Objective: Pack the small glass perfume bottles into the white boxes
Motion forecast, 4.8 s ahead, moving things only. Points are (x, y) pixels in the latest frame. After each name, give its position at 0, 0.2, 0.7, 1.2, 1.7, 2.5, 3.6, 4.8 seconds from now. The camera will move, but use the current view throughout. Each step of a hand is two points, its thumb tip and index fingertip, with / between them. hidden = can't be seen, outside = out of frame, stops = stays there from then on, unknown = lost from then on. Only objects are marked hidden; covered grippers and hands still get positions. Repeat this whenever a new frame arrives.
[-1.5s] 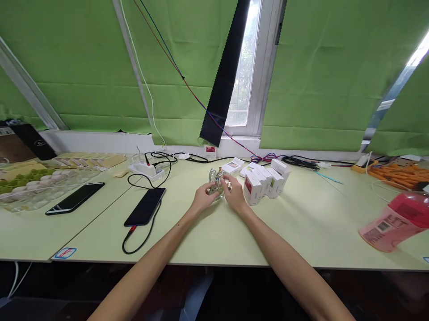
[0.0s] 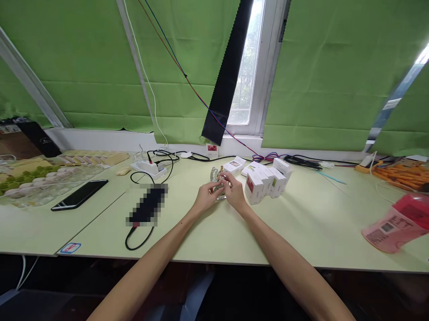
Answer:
small glass perfume bottle: (219, 189) (219, 189) (218, 190) (218, 191) (219, 189) (214, 186) (203, 178) (207, 175)
left hand: (223, 188)/(226, 184) (223, 189)/(224, 184) (224, 188)/(225, 184) (223, 189)/(225, 188) (223, 193)/(223, 191) (217, 189)/(214, 187) (207, 179)/(202, 179) (223, 176)/(222, 167)
right hand: (223, 179)/(219, 175) (225, 178)/(221, 173) (224, 179)/(221, 174) (223, 183)/(220, 177) (220, 183)/(221, 181) (231, 183)/(228, 176) (228, 189)/(225, 185) (218, 196)/(217, 190)

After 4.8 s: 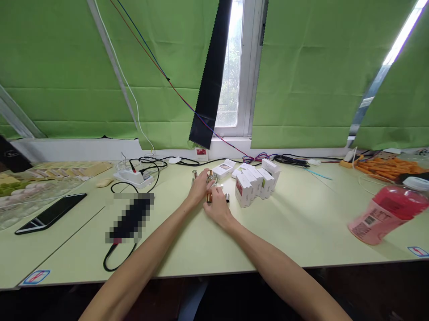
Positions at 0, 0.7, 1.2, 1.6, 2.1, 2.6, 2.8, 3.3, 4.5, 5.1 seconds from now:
small glass perfume bottle: (212, 179) (210, 191) (211, 192) (211, 193) (211, 194) (211, 194) stops
gold bottle cap: (209, 198) (220, 179) (220, 179) (216, 179) (215, 180) (214, 180) (214, 180) (214, 181) stops
left hand: (213, 181)/(211, 172) (212, 193)/(210, 188) (214, 196)/(213, 185) (215, 196)/(215, 185) (215, 197)/(215, 185) (215, 197)/(216, 185) (215, 196)/(217, 185) (215, 197)/(217, 184) (215, 197)/(217, 190) (214, 197)/(214, 196)
right hand: (208, 202)/(206, 197) (221, 180)/(217, 181) (219, 180)/(216, 172) (216, 181)/(215, 173) (216, 182)/(213, 176) (215, 182)/(212, 177) (215, 182)/(211, 177) (215, 182)/(211, 177) (213, 185)/(210, 182) (213, 188)/(212, 182)

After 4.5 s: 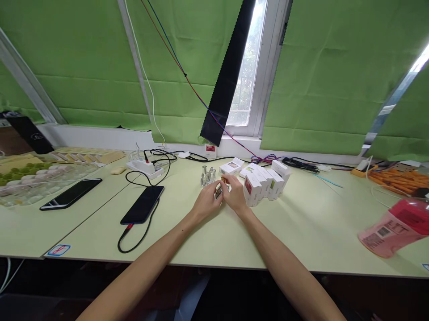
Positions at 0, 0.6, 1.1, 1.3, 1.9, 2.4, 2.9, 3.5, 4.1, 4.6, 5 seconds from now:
small glass perfume bottle: (219, 191) (218, 192) (217, 191) (218, 191) (218, 192) (218, 191) (218, 191) (217, 192) (216, 187) (217, 184) (222, 180)
left hand: (223, 193)/(225, 186) (222, 193)/(223, 192) (221, 193)/(222, 191) (222, 192)/(223, 191) (222, 193)/(222, 193) (222, 191)/(220, 194) (221, 191)/(220, 194) (221, 193)/(220, 192) (219, 190)/(215, 191) (219, 188)/(216, 183) (221, 192)/(219, 178)
right hand: (222, 181)/(219, 178) (222, 184)/(221, 178) (222, 184)/(220, 176) (223, 184)/(218, 178) (221, 183)/(220, 179) (222, 184)/(220, 182) (223, 184)/(217, 178) (220, 183)/(219, 180) (229, 182)/(227, 174) (225, 190)/(228, 178) (224, 191)/(227, 185)

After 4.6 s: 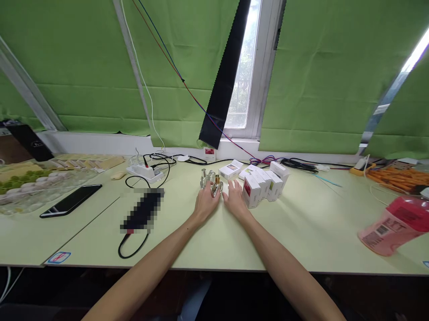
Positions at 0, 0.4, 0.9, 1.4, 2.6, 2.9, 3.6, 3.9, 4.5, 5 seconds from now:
small glass perfume bottle: (217, 187) (221, 183) (224, 179) stops
small glass perfume bottle: (210, 177) (210, 177) (210, 177) (212, 179) (212, 180) (213, 183) (219, 190) stops
left hand: (219, 190)/(216, 185) (221, 194)/(218, 180) (218, 192)/(218, 178) (217, 191)/(219, 178) (214, 185)/(218, 176) (215, 188)/(218, 181) (221, 193)/(224, 185) (224, 194)/(225, 189) (224, 192)/(222, 183) (223, 192)/(223, 181)
right hand: (224, 193)/(227, 181) (224, 194)/(227, 187) (228, 195)/(225, 189) (228, 196)/(226, 189) (227, 193)/(223, 192) (228, 193)/(224, 191) (226, 183)/(222, 181) stops

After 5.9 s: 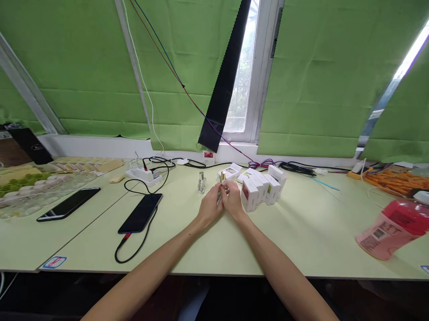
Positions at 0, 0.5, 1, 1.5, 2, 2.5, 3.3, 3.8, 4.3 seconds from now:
right hand: (223, 187)/(220, 189) (223, 187)/(220, 190) (223, 187)/(221, 190) (222, 187)/(220, 188) (223, 187)/(220, 188) (223, 188)/(221, 185) (228, 197)/(226, 195) (228, 199)/(226, 195) (228, 196)/(225, 190)

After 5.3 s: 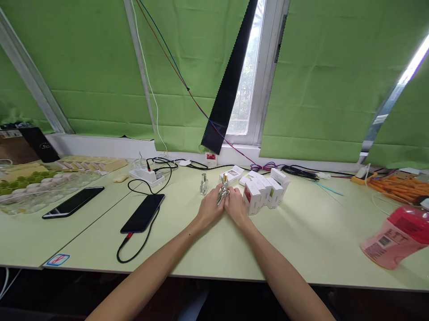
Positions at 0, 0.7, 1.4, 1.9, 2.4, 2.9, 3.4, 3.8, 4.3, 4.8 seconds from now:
right hand: (229, 196)/(226, 192) (230, 196)/(226, 191) (230, 196)/(225, 192) (231, 192)/(226, 192) (231, 185)/(228, 185) (231, 184)/(230, 182) (231, 184)/(229, 182) (229, 185)/(227, 183) stops

